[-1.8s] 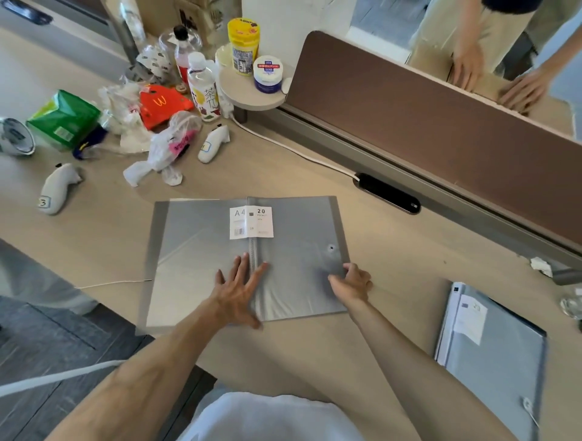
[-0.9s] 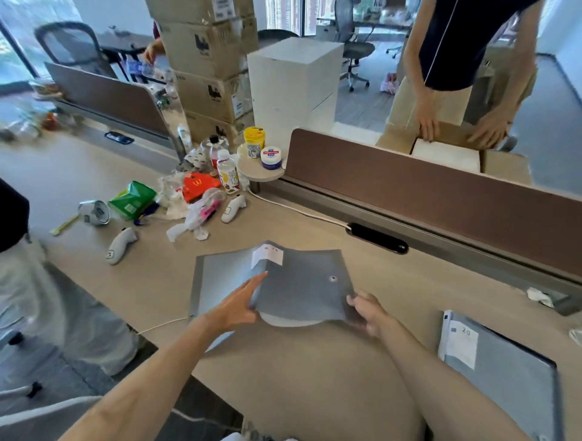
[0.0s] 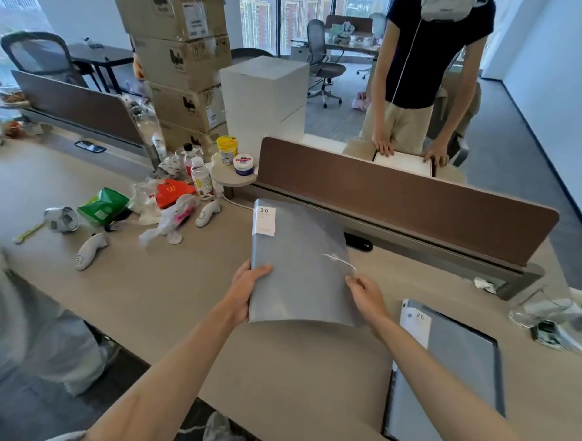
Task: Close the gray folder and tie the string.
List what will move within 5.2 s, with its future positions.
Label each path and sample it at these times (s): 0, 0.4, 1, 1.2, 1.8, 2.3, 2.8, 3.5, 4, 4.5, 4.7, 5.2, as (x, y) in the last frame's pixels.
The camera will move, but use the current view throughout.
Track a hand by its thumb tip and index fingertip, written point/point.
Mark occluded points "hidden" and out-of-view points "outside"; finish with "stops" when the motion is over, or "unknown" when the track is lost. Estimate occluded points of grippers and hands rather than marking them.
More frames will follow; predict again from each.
gray folder with string closure: (300, 266) (270, 274) (242, 289) (241, 288) (236, 310) stops
left hand: (274, 270)/(273, 264) (241, 277)/(241, 272) (230, 304)/(238, 289) (241, 323)/(255, 300) (231, 349)/(238, 343) (234, 348)/(249, 342) (244, 339)/(262, 319) (243, 341)/(262, 319) (236, 348)/(258, 325) (227, 347)/(245, 330) (233, 337)/(250, 319) (233, 338)/(250, 318)
right hand: (350, 278)/(344, 286) (322, 287)/(322, 283) (301, 327)/(294, 325) (303, 325)/(298, 326) (265, 322)/(266, 321) (262, 319)/(259, 321) (266, 310)/(262, 316) (266, 307)/(265, 311) (278, 324)/(275, 325) (269, 340)/(265, 332) (272, 325)/(265, 319) (276, 316)/(276, 317)

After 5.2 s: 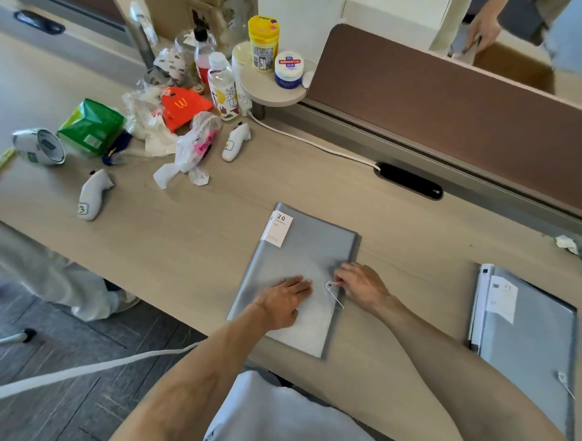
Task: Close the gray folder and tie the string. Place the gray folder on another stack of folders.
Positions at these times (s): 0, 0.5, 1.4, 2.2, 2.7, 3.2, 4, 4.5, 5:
gray folder with string closure: (295, 278) (299, 279) (298, 279) (308, 282) (396, 287) (524, 351) (532, 376) outside (556, 290)
stack of gray and black folders: (526, 346) (526, 346) (526, 346) (526, 346) (526, 346) (526, 346) (526, 346) outside (563, 266)
left hand: (295, 306)/(310, 282) (298, 308)/(313, 283) (298, 305)/(312, 283) (286, 271)/(276, 254) (382, 263)/(380, 255) (511, 322)/(503, 305) (537, 368)/(501, 352) outside/(537, 307) (544, 283)/(517, 230)
right hand: (342, 283)/(342, 283) (342, 296)/(339, 298) (329, 296)/(338, 299) (339, 291)/(347, 282) (441, 323)/(442, 315) (572, 390)/outside (566, 390)/(575, 390) outside outside

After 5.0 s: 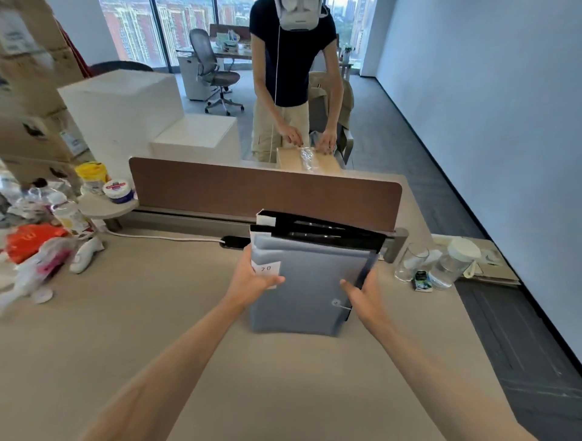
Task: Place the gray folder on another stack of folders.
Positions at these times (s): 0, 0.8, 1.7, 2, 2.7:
gray folder with string closure: (305, 286) (309, 282) (357, 305) (363, 304) (360, 301)
left hand: (284, 283)/(266, 253) (284, 294)/(274, 263) (342, 295)/(320, 290) (351, 290)/(326, 291) (346, 290)/(325, 283)
right hand: (342, 281)/(354, 264) (333, 289)/(345, 273) (372, 307)/(390, 305) (379, 305)/(395, 305) (382, 300)/(400, 302)

